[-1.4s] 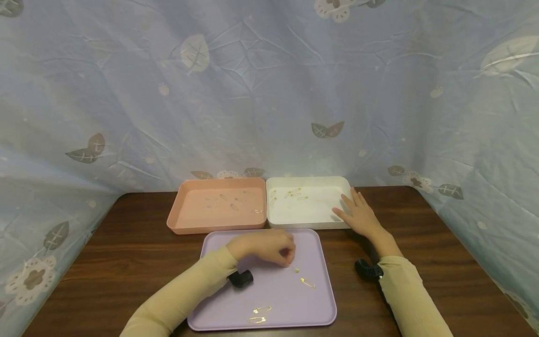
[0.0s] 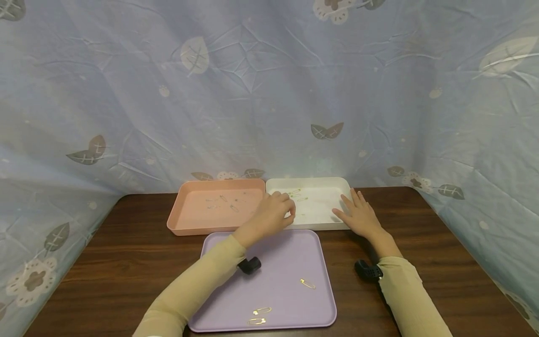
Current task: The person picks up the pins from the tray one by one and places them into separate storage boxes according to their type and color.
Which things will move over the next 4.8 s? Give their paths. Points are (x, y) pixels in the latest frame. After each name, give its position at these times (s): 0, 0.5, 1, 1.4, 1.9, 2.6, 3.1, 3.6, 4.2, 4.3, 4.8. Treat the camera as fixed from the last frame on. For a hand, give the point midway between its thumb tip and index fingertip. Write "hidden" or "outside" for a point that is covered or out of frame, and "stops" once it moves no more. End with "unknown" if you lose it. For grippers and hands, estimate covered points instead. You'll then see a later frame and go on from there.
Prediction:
left hand: (291, 214) (287, 204) (285, 197) (285, 195) (284, 195) (282, 198) (281, 207) (281, 226) (275, 255) (275, 264) (271, 294)

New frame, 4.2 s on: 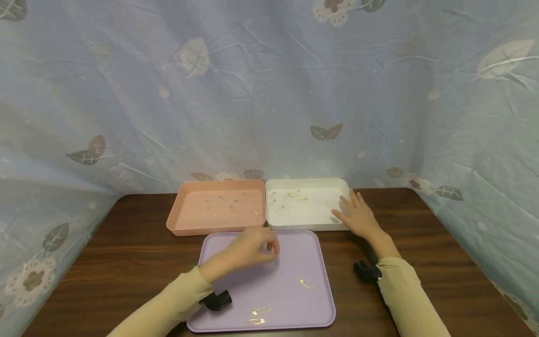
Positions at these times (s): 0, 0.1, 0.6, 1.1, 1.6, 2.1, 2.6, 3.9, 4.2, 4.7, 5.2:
gold safety pin: (261, 311) (261, 311) (261, 311) (261, 311) (259, 306) (267, 299) (277, 281) (288, 225) (293, 216) hidden hidden
left hand: (275, 255) (275, 264) (271, 294) (265, 310) (261, 299) (261, 292) (269, 274) (280, 224) (285, 215) (292, 205) (293, 201)

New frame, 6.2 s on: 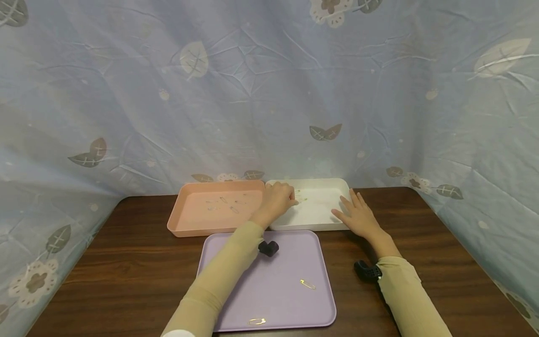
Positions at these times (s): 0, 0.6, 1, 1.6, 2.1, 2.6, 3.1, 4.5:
left hand: (294, 202) (294, 205) (292, 211) (280, 226) (271, 248) (265, 277) (256, 305) (249, 318)

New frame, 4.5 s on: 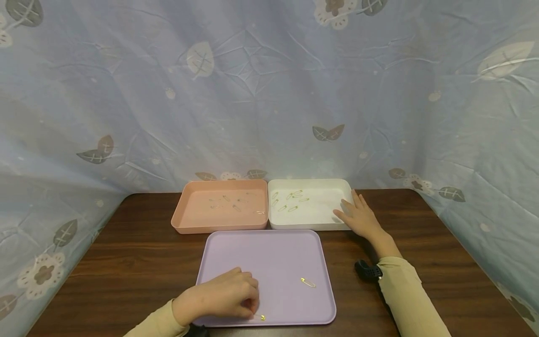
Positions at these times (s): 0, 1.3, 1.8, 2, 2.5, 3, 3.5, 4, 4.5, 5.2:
gold safety pin: (259, 317) (259, 289) (267, 265) (272, 253) (283, 231) hidden hidden hidden hidden (309, 207)
left hand: (250, 314) (248, 286) (256, 264) (262, 251) (274, 229) (285, 212) (294, 204) (302, 200) (307, 201) (309, 198)

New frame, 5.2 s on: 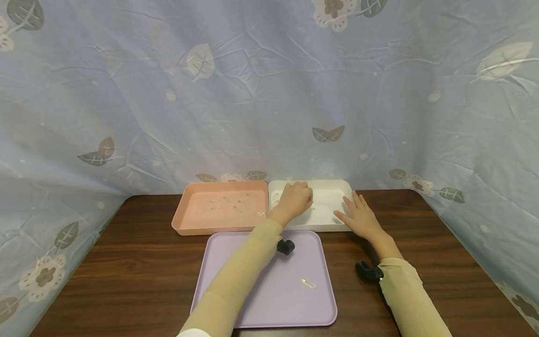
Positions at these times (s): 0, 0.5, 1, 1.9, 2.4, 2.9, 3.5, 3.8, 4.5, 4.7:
gold safety pin: (309, 284) (309, 284) (309, 284) (309, 284) (309, 284) (304, 279) (299, 274) (300, 274) (301, 272) (302, 270)
left hand: (309, 199) (307, 202) (309, 212) (310, 254) (313, 280) (310, 284) (299, 267) (295, 266) stops

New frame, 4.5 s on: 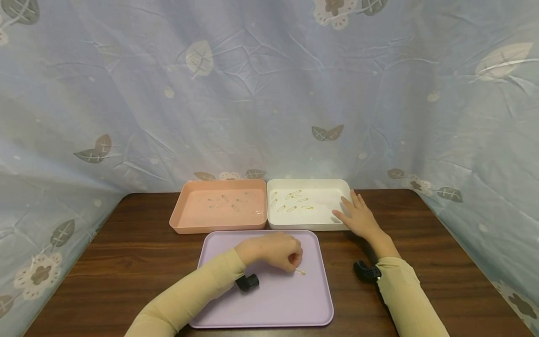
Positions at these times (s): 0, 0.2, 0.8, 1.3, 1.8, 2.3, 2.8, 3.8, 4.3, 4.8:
gold safety pin: (300, 271) (301, 269) (303, 259) (305, 239) hidden hidden hidden hidden hidden hidden
left hand: (291, 265) (292, 264) (294, 252) (297, 235) (303, 216) (304, 202) (306, 192) (311, 179) stops

